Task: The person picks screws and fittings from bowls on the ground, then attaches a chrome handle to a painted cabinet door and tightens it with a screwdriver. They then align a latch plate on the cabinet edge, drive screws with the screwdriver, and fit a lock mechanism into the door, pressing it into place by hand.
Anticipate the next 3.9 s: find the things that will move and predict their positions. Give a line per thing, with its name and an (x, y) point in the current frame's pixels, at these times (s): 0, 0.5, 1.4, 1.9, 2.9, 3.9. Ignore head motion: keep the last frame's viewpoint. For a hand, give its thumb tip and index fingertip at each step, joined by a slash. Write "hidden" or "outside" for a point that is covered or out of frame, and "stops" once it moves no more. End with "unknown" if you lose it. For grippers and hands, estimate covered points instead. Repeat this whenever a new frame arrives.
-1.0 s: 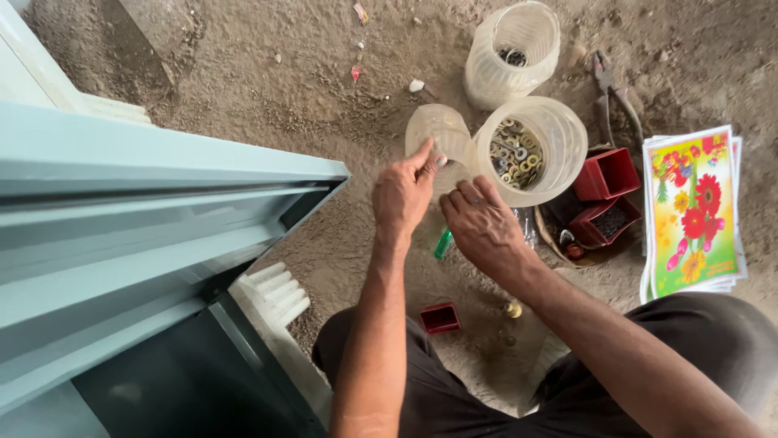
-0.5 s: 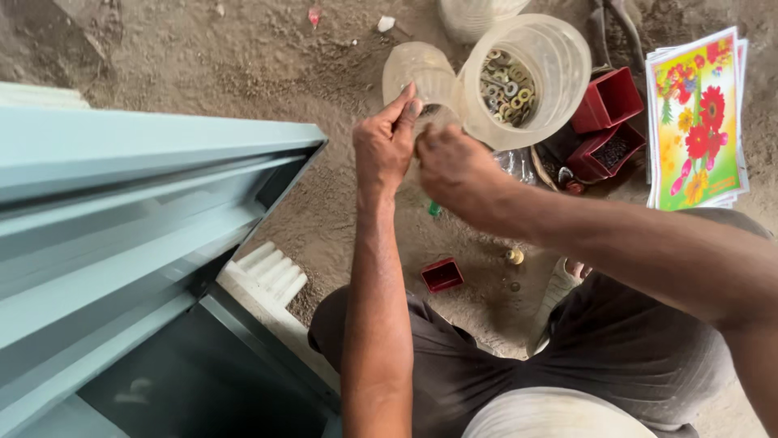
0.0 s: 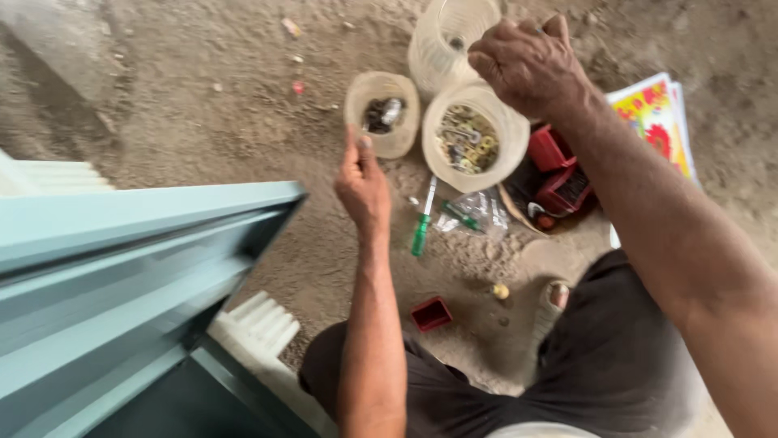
tall ribbed plastic jar: (450, 44) (582, 58) (577, 74) (569, 80) (547, 69) (527, 79)
left hand: (368, 139)/(351, 126) (502, 108)/(499, 90) (538, 87)/(534, 84) (558, 95)/(555, 89) (554, 79)/(560, 68) (501, 74)/(492, 35)
right hand: (466, 60)/(472, 57) (511, 115)/(512, 82) (519, 144)/(517, 126) (520, 141)/(518, 130) (507, 118)/(504, 118) (530, 51)/(531, 49)

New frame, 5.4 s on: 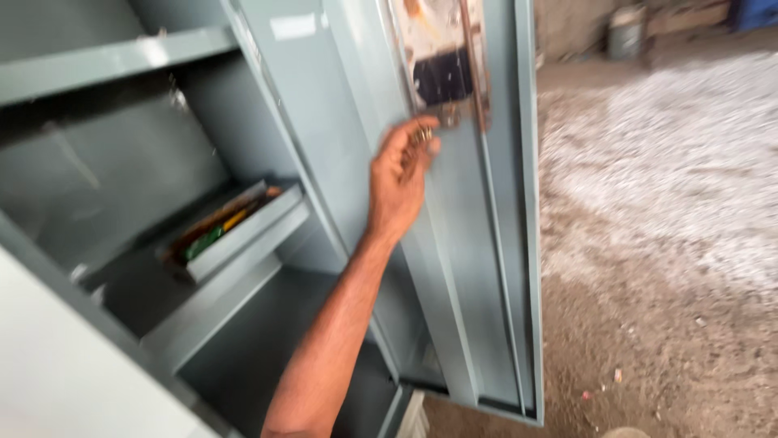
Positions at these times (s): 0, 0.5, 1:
small brass fitting: (422, 135) outside hidden
left hand: (431, 140)/(437, 123) (481, 4)/outside (494, 0)/outside

